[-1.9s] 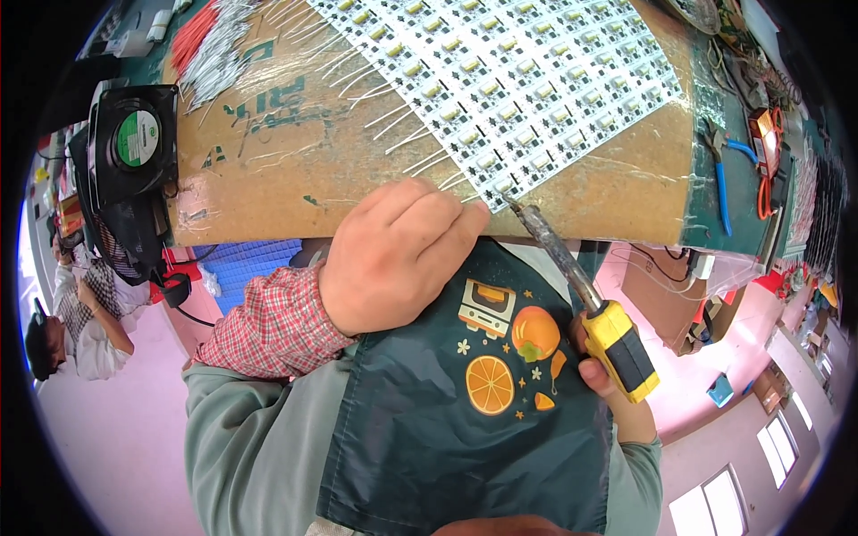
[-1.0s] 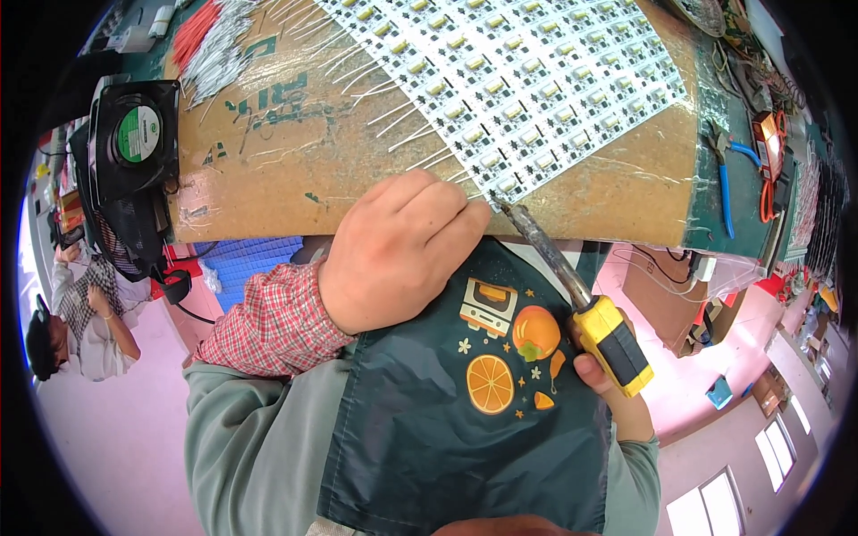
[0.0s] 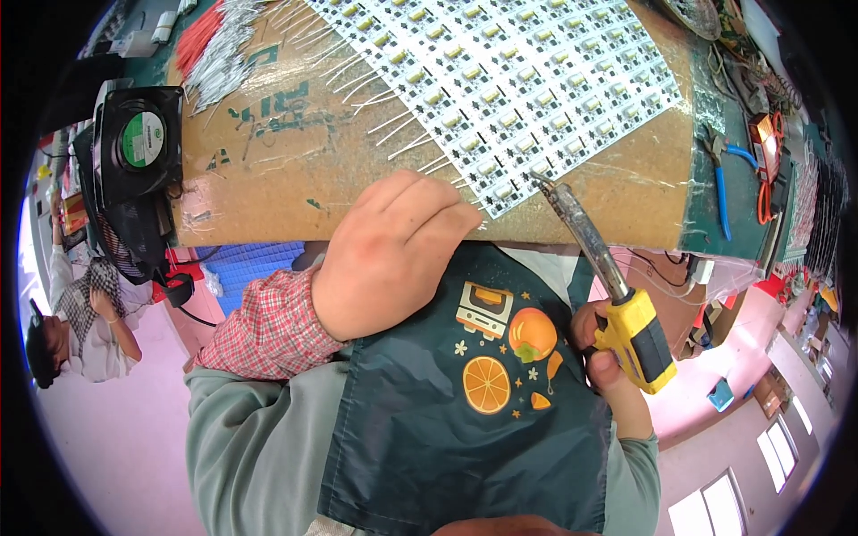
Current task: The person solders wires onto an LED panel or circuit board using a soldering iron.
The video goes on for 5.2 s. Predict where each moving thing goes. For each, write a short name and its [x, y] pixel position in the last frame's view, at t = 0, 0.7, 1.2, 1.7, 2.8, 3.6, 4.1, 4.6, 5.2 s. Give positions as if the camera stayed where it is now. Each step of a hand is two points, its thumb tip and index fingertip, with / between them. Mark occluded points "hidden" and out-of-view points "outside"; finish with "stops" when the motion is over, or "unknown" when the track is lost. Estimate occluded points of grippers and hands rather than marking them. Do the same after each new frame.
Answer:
yellow soldering gun: [626, 316] [655, 258] [622, 316] [611, 314] [619, 314] [611, 312] [633, 310] [650, 302] [672, 270]
white LED circuit panel: [512, 70] [512, 70] [512, 70] [512, 70] [512, 70] [512, 70] [512, 70] [517, 56] [486, 54]
left hand: [447, 231]/[468, 218] [362, 158]/[378, 135] [476, 224]/[511, 205] [471, 224]/[508, 206] [471, 224]/[507, 205] [472, 226]/[508, 207] [471, 226]/[507, 206] [480, 230]/[511, 215] [457, 246]/[480, 232]
right hand: [592, 362]/[588, 330] [621, 322]/[610, 274] [582, 353]/[580, 325] [577, 355]/[576, 315] [581, 353]/[580, 319] [579, 354]/[577, 317] [601, 354]/[598, 324] [620, 352]/[610, 312] [629, 335]/[620, 274]

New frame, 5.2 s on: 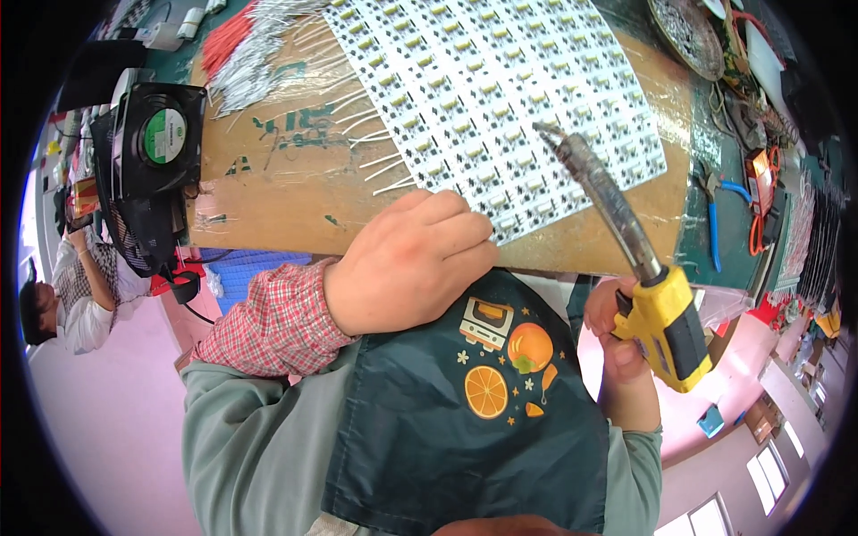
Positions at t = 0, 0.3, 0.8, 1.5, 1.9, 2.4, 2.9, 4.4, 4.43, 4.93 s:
yellow soldering gun: [660, 295] [668, 177] [683, 239] [669, 226] [634, 284] [591, 349] [583, 339] [576, 333] [577, 333] [724, 251]
white LED circuit panel: [499, 88] [494, 94] [534, 117] [525, 103] [526, 112] stops
left hand: [459, 266]/[482, 254] [452, 282]/[468, 273] [468, 290]/[483, 278] [420, 231]/[438, 217] [422, 240]/[446, 226] [421, 247]/[447, 232] [428, 245]/[449, 232] unknown
right hand: [617, 355]/[611, 299] [646, 269]/[630, 184] [644, 304]/[641, 232] [642, 323]/[619, 219] [623, 375]/[595, 309] [556, 400]/[555, 354] [549, 386]/[551, 349] [547, 387]/[549, 349] [547, 388]/[549, 350] [674, 312]/[679, 239]

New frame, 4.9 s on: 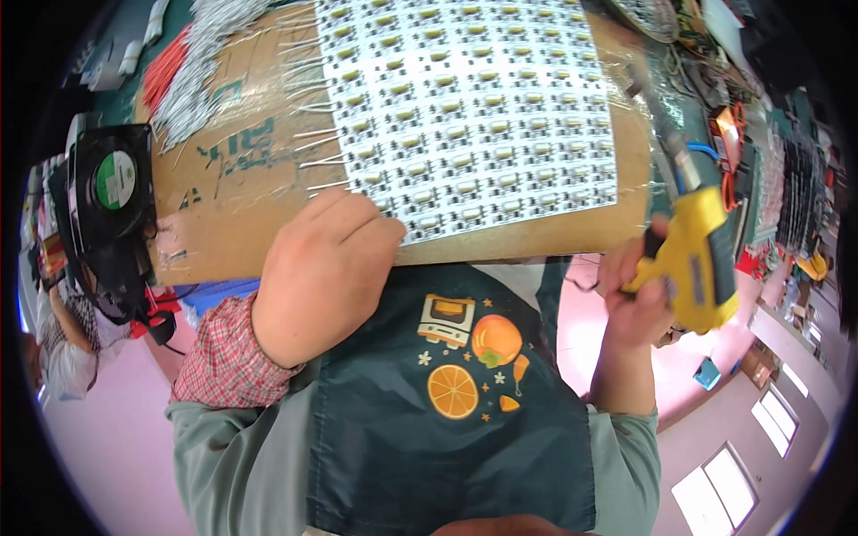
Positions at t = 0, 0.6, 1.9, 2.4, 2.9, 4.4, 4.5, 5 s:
yellow soldering gun: [697, 217] [718, 130] [560, 300] [568, 306] [565, 301] [571, 300] [576, 296] [658, 182]
left hand: [383, 246]/[395, 236] [377, 237]/[381, 228] [373, 228]/[390, 214] unknown
right hand: [650, 288]/[647, 209] [692, 217]/[664, 142] [529, 363]/[524, 322] [533, 363]/[526, 324] [531, 360]/[522, 321] [533, 362]/[531, 332] [539, 363]/[539, 333] [626, 270]/[604, 184]

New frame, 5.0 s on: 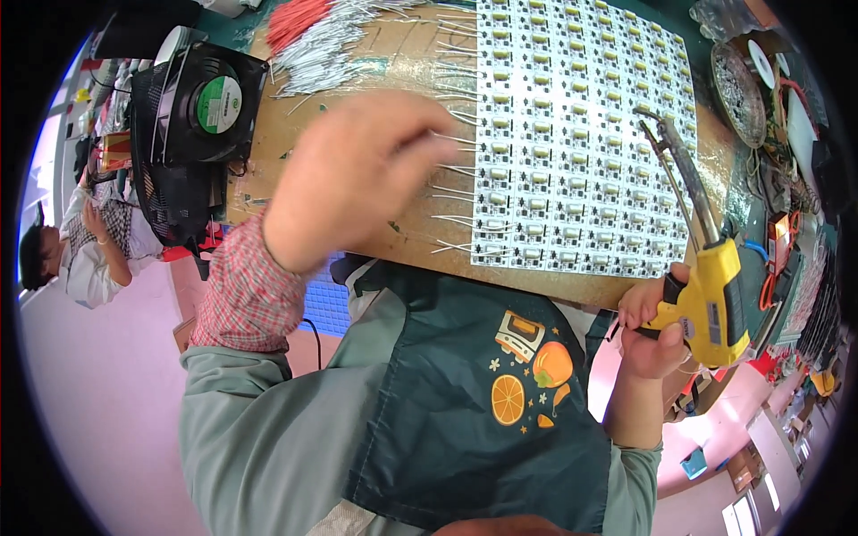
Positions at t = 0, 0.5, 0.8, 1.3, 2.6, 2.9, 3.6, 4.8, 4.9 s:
yellow soldering gun: [715, 268] [708, 259] [707, 256] [705, 253] [700, 258] [701, 259] [692, 277] [615, 339] [615, 338]
small bunch of white wires: hidden hidden hidden hidden hidden [396, 17] [481, 170] hidden hidden
left hand: [439, 152]/[436, 130] [290, 71]/[289, 61] [299, 68]/[298, 60] [313, 63]/[311, 56] [334, 38]/[342, 31] [356, 41]/[367, 36] [420, 183]/[456, 154] [460, 241]/[497, 214] [461, 241]/[497, 213]
right hand: [673, 335]/[670, 258] [672, 329]/[666, 254] [671, 327]/[663, 251] [668, 322]/[661, 248] [660, 328]/[652, 250] [663, 329]/[653, 251] [650, 349]/[643, 269] [570, 387]/[575, 380] [571, 385]/[575, 380]

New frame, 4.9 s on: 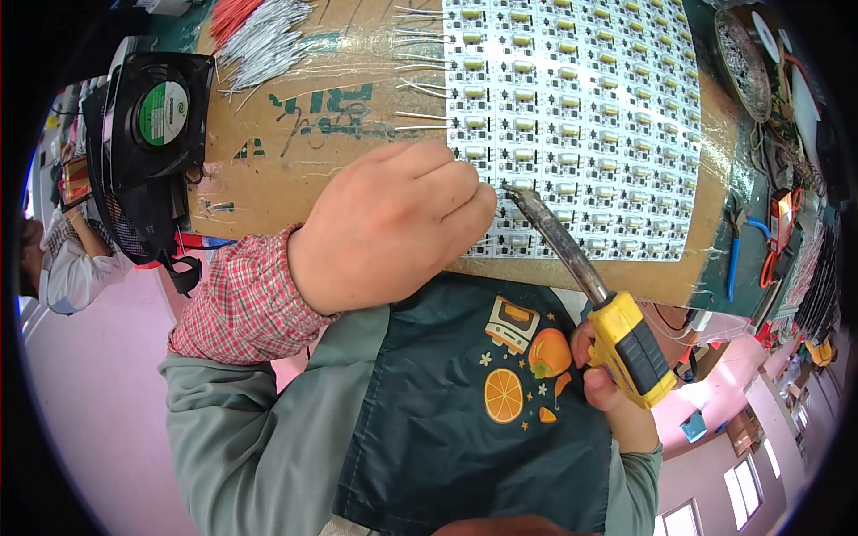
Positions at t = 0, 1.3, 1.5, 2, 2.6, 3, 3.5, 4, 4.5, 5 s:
yellow soldering gun: [614, 319] [625, 322] [618, 321] [609, 316] [612, 321] [633, 317] [625, 312] [623, 308] [610, 304] [606, 298]
left hand: [444, 227]/[483, 195] [452, 203]/[490, 185] [450, 199]/[484, 186] [454, 203]/[485, 187] [449, 206]/[483, 188] [454, 201]/[482, 186] [459, 175]/[482, 159] [429, 185]/[461, 165] [444, 179]/[479, 166] [442, 180]/[476, 166]
right hand: [570, 370]/[574, 362] [583, 374]/[578, 345] [573, 374]/[573, 354] [565, 371]/[563, 351] [564, 379]/[568, 348] [584, 389]/[586, 323] [578, 379]/[577, 335] [577, 372]/[577, 343] [567, 360]/[565, 341] [566, 355]/[564, 336]

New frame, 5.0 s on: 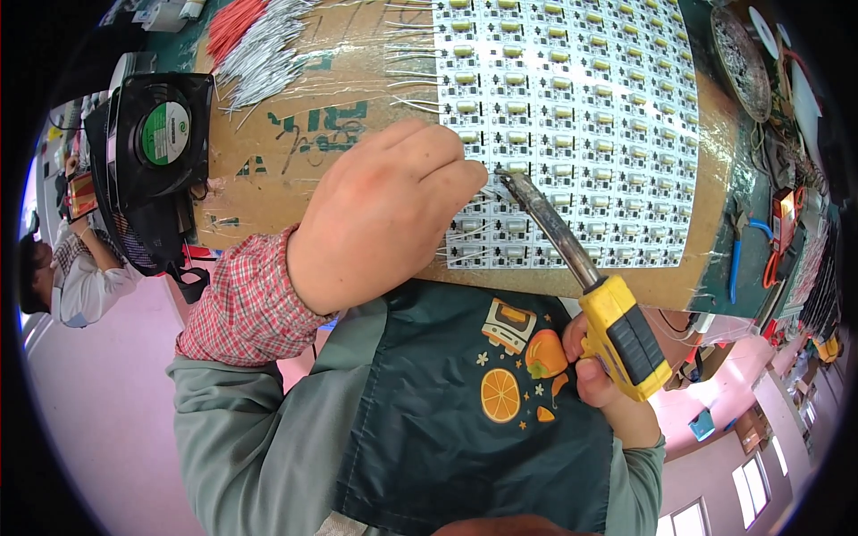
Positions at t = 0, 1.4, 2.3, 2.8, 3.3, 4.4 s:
yellow soldering gun: [606, 304] [623, 315] [633, 309] [634, 310] [615, 300] [624, 305]
left hand: [440, 193]/[473, 179] [442, 193]/[476, 176] [462, 186]/[487, 171] [462, 179]/[482, 166] [453, 178]/[479, 168] [456, 183]/[473, 172]
right hand: [567, 361]/[565, 342] [581, 370]/[576, 342] [587, 384]/[597, 299] [590, 368]/[585, 333] [569, 356]/[572, 344] [576, 360]/[573, 339]

